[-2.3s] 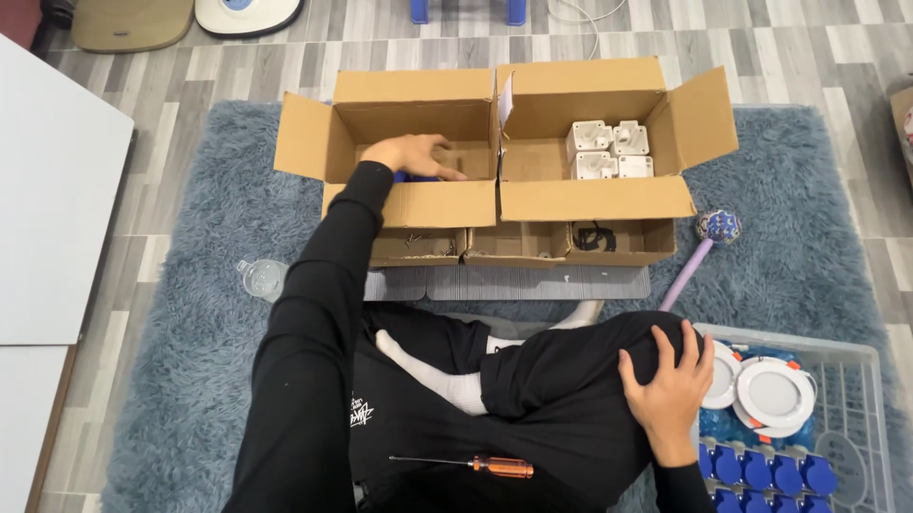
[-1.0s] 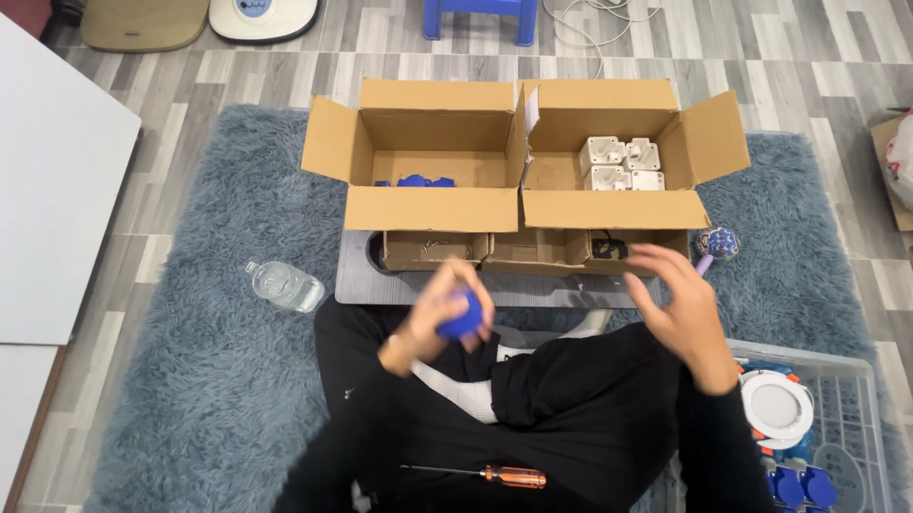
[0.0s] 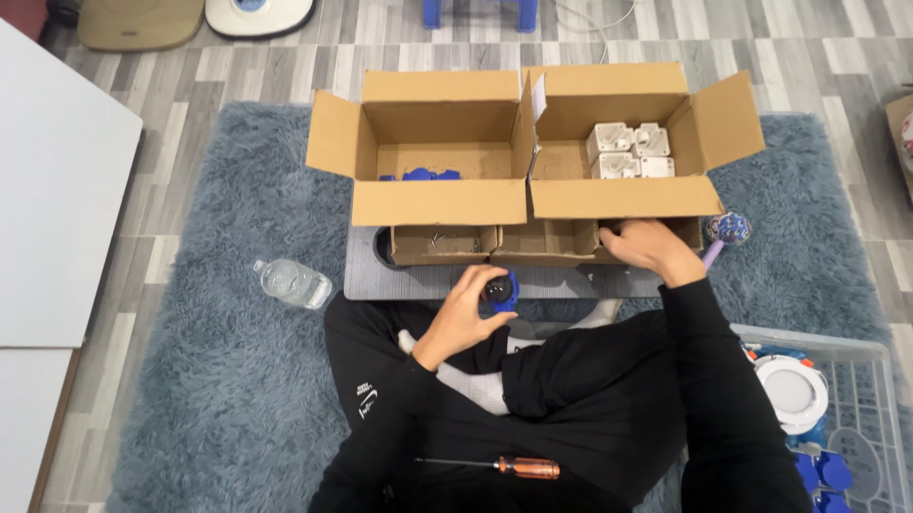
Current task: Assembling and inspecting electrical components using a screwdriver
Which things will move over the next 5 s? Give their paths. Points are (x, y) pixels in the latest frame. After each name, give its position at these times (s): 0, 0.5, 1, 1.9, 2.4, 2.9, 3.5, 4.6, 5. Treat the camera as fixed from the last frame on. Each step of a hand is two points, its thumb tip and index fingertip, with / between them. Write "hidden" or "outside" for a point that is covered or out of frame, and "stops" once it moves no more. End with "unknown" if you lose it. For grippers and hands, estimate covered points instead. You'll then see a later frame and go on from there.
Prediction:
blue socket with flip lid: (498, 291) (511, 289) (514, 287) (520, 285) (520, 285) (520, 285) (520, 285) (525, 292) (525, 293)
black rubber gasket: hidden hidden hidden (536, 341) (535, 339) (528, 338) (523, 292) stops
left hand: (514, 319)/(506, 272) (519, 314)/(514, 268) (521, 310)/(514, 271) (526, 341)/(531, 337) (523, 342)/(528, 342) (513, 334)/(513, 338) (512, 302)/(516, 301) (512, 304)/(513, 305) (516, 314)/(509, 308)
right hand: (601, 236)/(622, 244) (632, 234)/(635, 221) (649, 287)/(653, 279) (543, 345)/(543, 336) (543, 342)/(539, 336) (548, 334)/(545, 336) (539, 299)/(535, 297) (536, 302)/(534, 301) (538, 308)/(536, 306)

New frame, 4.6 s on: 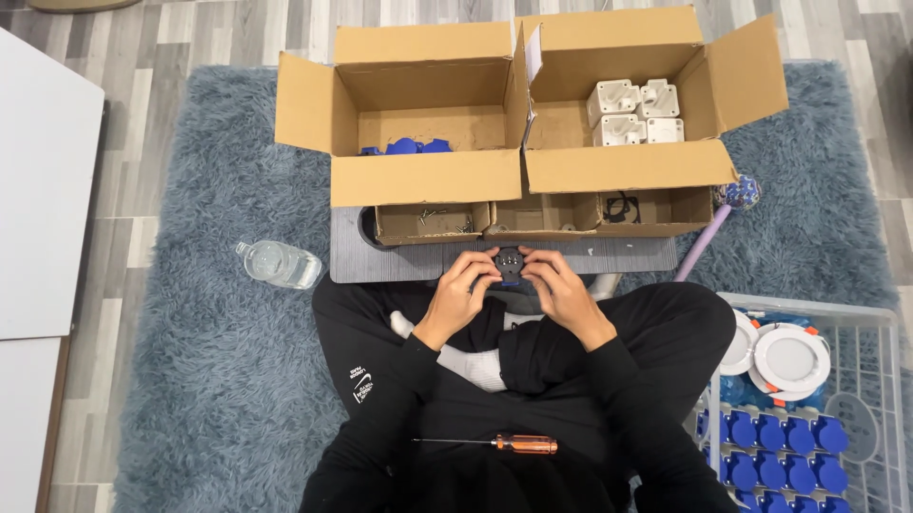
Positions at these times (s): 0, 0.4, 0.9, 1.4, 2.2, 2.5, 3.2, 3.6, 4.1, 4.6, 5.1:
blue socket with flip lid: (509, 264) (509, 264) (503, 263) (502, 268) (455, 300) (452, 299) (452, 312) (464, 328) (460, 348) (490, 371) (492, 372)
black rubber gasket: (509, 261) (509, 262) (506, 266) (506, 272) (471, 298) (472, 298) (462, 310) (467, 320) (465, 332) hidden hidden
white plastic socket housing: (615, 97) (615, 97) hidden hidden (597, 93) (602, 93) (655, 167) (589, 319) (506, 359) (512, 360) (513, 359)
left hand: (499, 273)/(499, 274) (503, 283)/(496, 277) (516, 292)/(488, 244) (516, 295)/(494, 254) (479, 314)/(454, 292) (479, 317)/(456, 301) (462, 317)/(461, 293) (476, 335)/(471, 291) (474, 358)/(467, 303) (500, 386)/(498, 340) (503, 389)/(501, 337)
right hand: (524, 270)/(522, 269) (526, 275)/(524, 274) (521, 279)/(519, 279) (520, 286)/(519, 285) (599, 85)/(624, 85) (613, 106)/(620, 98) (716, 160)/(680, 121) (632, 271)/(565, 275) (503, 385)/(503, 318) (497, 375)/(502, 327) (498, 377)/(506, 328)

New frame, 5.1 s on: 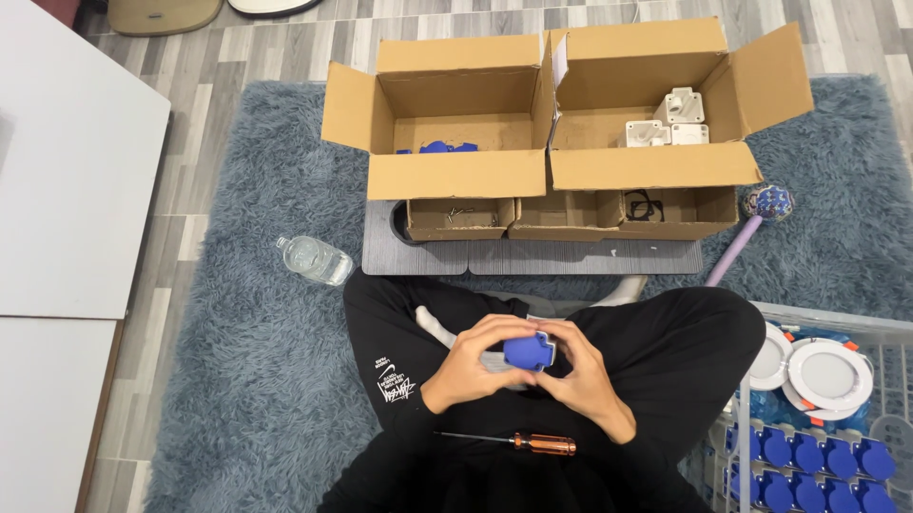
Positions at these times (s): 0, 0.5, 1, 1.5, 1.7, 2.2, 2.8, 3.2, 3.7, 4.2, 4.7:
blue socket with flip lid: (526, 352) (493, 347) (479, 341) (473, 339) (480, 342) (483, 343) (483, 343) (483, 342) (485, 339) (486, 342) (491, 345)
white plastic socket housing: (545, 351) (498, 335) (499, 331) (494, 328) (498, 332) stops
small grey rubber plug: hidden hidden hidden hidden hidden hidden hidden hidden (532, 322) (519, 335) (521, 342)
left hand: (533, 384)/(533, 333) (512, 346)/(505, 301) (491, 337)/(498, 305) (486, 337)/(488, 312) (495, 343)/(497, 316) (497, 339)/(502, 321) (497, 338)/(503, 321) (495, 338)/(501, 321) (496, 334)/(502, 319) (497, 336)/(502, 320) (506, 344)/(505, 323)
right hand: (527, 377)/(537, 328) (499, 359)/(501, 322) (530, 218)/(545, 216) (546, 213)/(565, 231) (541, 206)/(563, 222) (543, 217)/(566, 193) (537, 236)/(540, 213) (556, 215)/(554, 207) (532, 329)/(524, 317) (531, 352)/(516, 334) (527, 355)/(522, 343)

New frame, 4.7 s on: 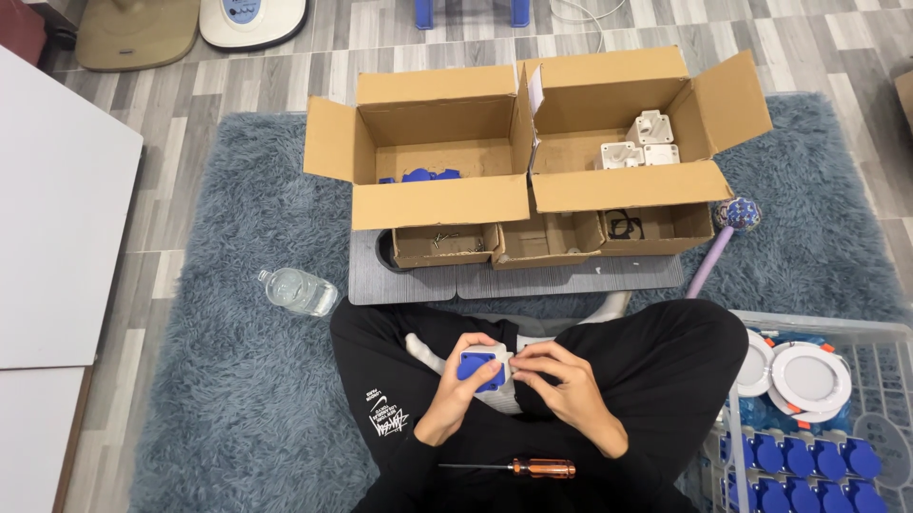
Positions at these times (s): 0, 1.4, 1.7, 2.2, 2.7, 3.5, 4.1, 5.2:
blue socket with flip lid: (481, 369) (494, 378) (471, 350) (482, 299) (490, 287) (490, 279) stops
white plastic socket housing: (494, 358) (495, 357) (490, 338) (480, 308) (487, 294) (488, 291) (486, 281) (486, 281)
orange-handled screwdriver: (521, 467) (521, 467) (521, 467) (517, 465) (521, 450) (563, 264) (500, 243) (544, 221)
left hand: (496, 368)/(494, 346) (520, 384)/(499, 348) (488, 353)/(482, 326) (499, 317)/(481, 281) (509, 300)/(484, 271) (514, 300)/(480, 264) (481, 302)/(455, 271) (452, 246)/(441, 223)
right hand: (518, 378)/(512, 366) (521, 360)/(517, 359) (511, 395)/(508, 387) (522, 469)/(522, 465) (553, 463)/(530, 445) (605, 276)/(636, 257) (505, 247)/(518, 218) (586, 213)/(612, 186)

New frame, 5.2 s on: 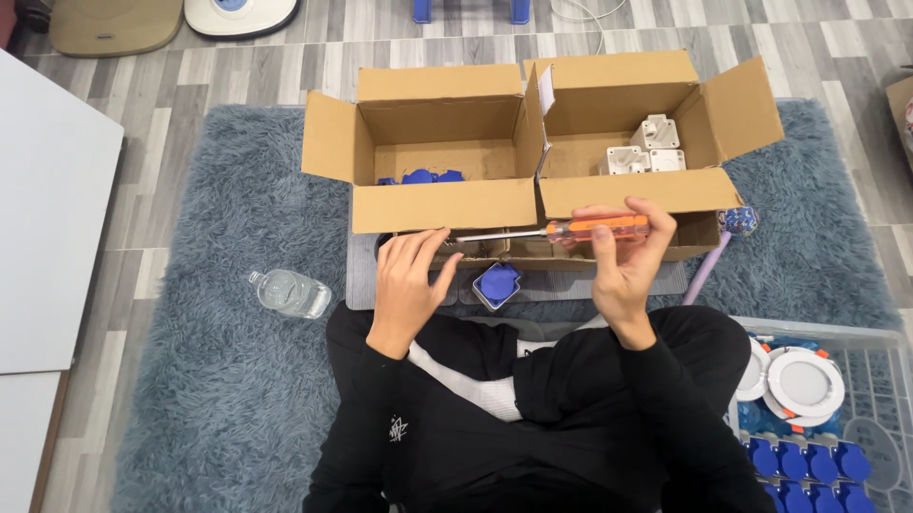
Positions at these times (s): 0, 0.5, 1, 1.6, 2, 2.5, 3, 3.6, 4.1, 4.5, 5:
orange-handled screwdriver: (558, 231) (563, 232) (566, 231) (573, 233) (577, 237) (578, 239) (580, 241) (590, 242) (564, 244) (548, 256) (541, 257)
small metal screw: (451, 239) (449, 241) (453, 240) (451, 242) (453, 248) (453, 250) (452, 255) (521, 286) (522, 279) (519, 286) (518, 290)
left hand: (459, 253)/(448, 230) (450, 246)/(453, 233) (450, 244)/(450, 236) (449, 246)/(452, 238) (447, 248)/(453, 243) (450, 254)/(453, 248) (447, 257)/(453, 253) (517, 312)/(503, 272) (511, 301)/(496, 277) stops
right hand: (602, 224)/(629, 197) (611, 226)/(636, 202) (610, 225)/(639, 200) (620, 226)/(650, 201) (628, 230)/(658, 205) (633, 235)/(663, 209) (637, 238)/(666, 205) (609, 233)/(652, 186) (568, 240)/(592, 194) (553, 251)/(551, 201) (543, 253)/(537, 196)

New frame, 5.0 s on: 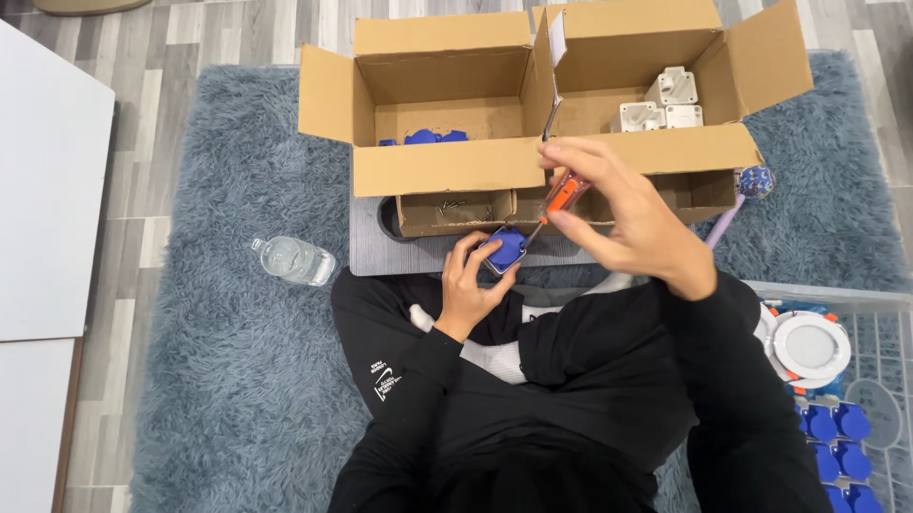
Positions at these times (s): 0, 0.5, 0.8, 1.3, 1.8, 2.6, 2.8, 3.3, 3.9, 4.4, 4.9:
right hand: (551, 210)/(545, 149) (531, 204)/(543, 146) (549, 213)/(533, 150) (526, 201)/(527, 146) (545, 216)/(526, 156) (528, 209)/(519, 151) (519, 193)/(516, 146) (529, 209)/(520, 159) (559, 217)/(520, 172) (543, 220)/(516, 162) (523, 213)/(517, 153)

